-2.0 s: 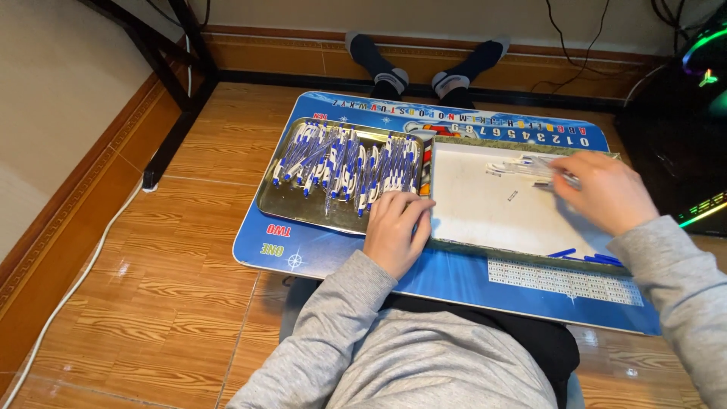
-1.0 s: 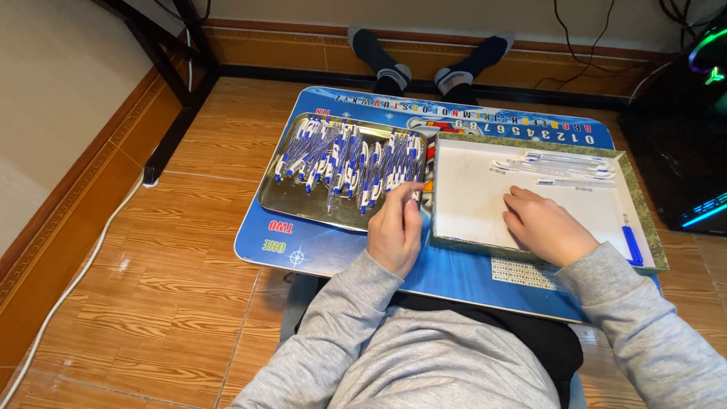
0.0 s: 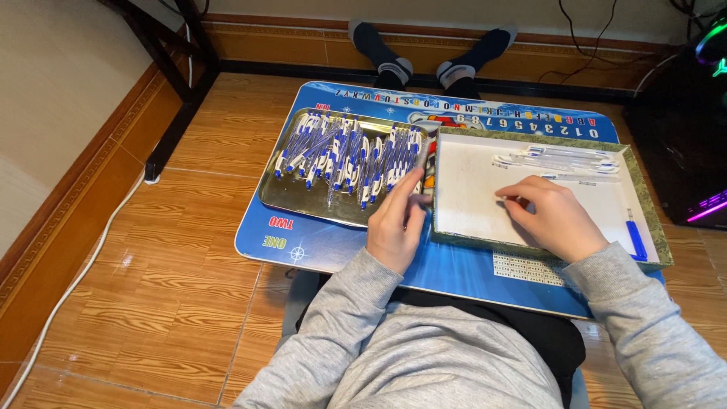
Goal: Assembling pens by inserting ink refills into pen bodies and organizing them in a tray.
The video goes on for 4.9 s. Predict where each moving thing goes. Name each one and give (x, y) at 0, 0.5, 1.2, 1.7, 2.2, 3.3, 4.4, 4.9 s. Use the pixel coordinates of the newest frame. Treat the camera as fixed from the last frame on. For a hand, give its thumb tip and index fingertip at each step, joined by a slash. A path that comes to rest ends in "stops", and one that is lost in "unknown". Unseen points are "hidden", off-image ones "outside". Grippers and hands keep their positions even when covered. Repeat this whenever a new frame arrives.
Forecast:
clear and white pen barrel: (421, 166) (411, 182) (457, 222) (452, 223) (418, 212) (422, 219) (429, 224) (427, 222)
small metal spring: (501, 199) (488, 190) (481, 206) (476, 208) hidden hidden hidden hidden
thin blue ink refill: hidden hidden hidden hidden hidden hidden (500, 236) (484, 195)
left hand: (416, 207)/(418, 170) (417, 198)/(417, 181) (478, 224)/(481, 213) (474, 223)/(472, 211) (435, 212)/(436, 212) (441, 220)/(440, 220) (446, 223)/(452, 216) (441, 217)/(449, 213)
right hand: (511, 203)/(502, 196) (494, 202)/(489, 191) (492, 211)/(490, 200) (491, 219)/(480, 204) (575, 242)/(575, 224) (560, 216)/(558, 214) (473, 234)/(480, 235) (494, 201)/(486, 202)

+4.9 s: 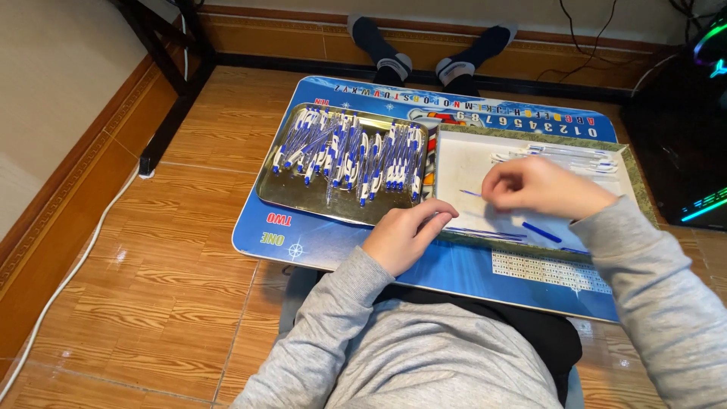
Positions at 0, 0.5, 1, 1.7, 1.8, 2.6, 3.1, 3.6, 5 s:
clear and white pen barrel: (430, 224) (429, 221) (445, 227) (428, 228) (428, 228) (436, 225) (435, 223) (439, 222) (441, 220)
thin blue ink refill: (486, 198) (480, 211) (485, 219) hidden hidden hidden hidden hidden hidden
blue pen grip section: hidden hidden hidden (613, 255) (613, 256) (518, 198) (475, 198) (479, 201) (484, 201)
left hand: (444, 220)/(452, 215) (450, 220)/(447, 220) (466, 229)/(462, 227) (452, 228)/(452, 227) (453, 228)/(452, 227) (463, 227)/(467, 222) (459, 219)/(472, 221) (460, 217)/(467, 215) (465, 218)/(464, 207)
right hand: (496, 204)/(488, 205) (491, 209)/(482, 211) (491, 195)/(476, 190) (605, 260)/(608, 255) (606, 259)/(608, 256) (536, 181)/(536, 177) (499, 187)/(496, 181) (496, 193)/(492, 180) (482, 196)/(472, 198)

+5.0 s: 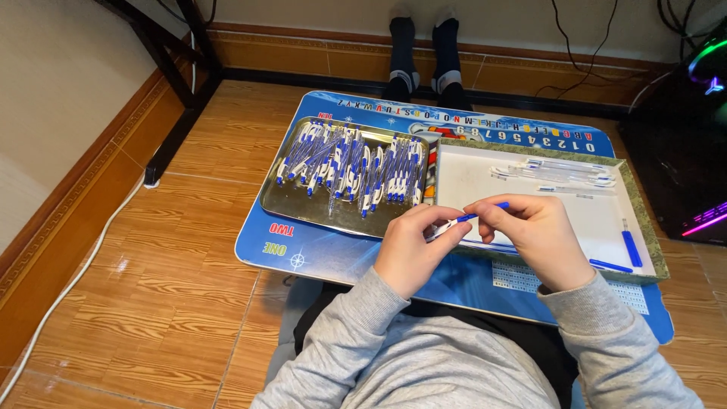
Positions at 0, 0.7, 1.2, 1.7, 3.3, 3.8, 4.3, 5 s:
clear and white pen barrel: (441, 229) (440, 227) (444, 229) (447, 226) (379, 169) (376, 160) hidden hidden
left hand: (465, 227)/(463, 217) (460, 224)/(462, 219) (462, 227)/(462, 219) (468, 227)/(468, 220) (389, 174)/(377, 158) (372, 158)/(380, 166) (358, 156)/(348, 150) (348, 164)/(340, 151)
right hand: (481, 206)/(472, 208) (485, 202)/(474, 194) (488, 202)/(489, 191) (489, 198)/(487, 186) unknown

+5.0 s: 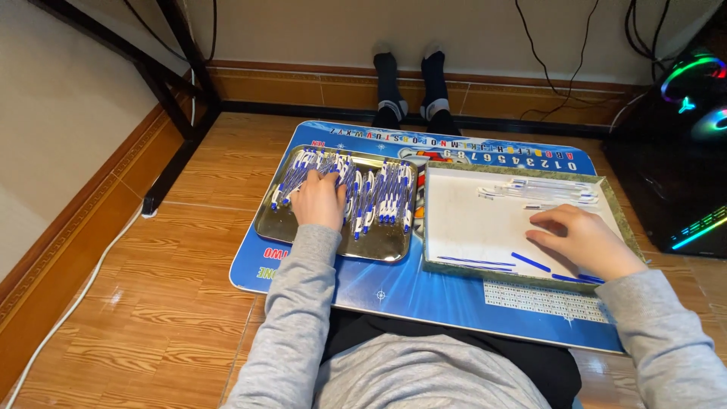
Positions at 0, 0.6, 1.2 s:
left hand: (341, 187)/(334, 175) (388, 207)/(391, 197) (406, 220)/(411, 208)
right hand: (529, 237)/(534, 222) (531, 267)/(531, 262) (530, 219)/(532, 195)

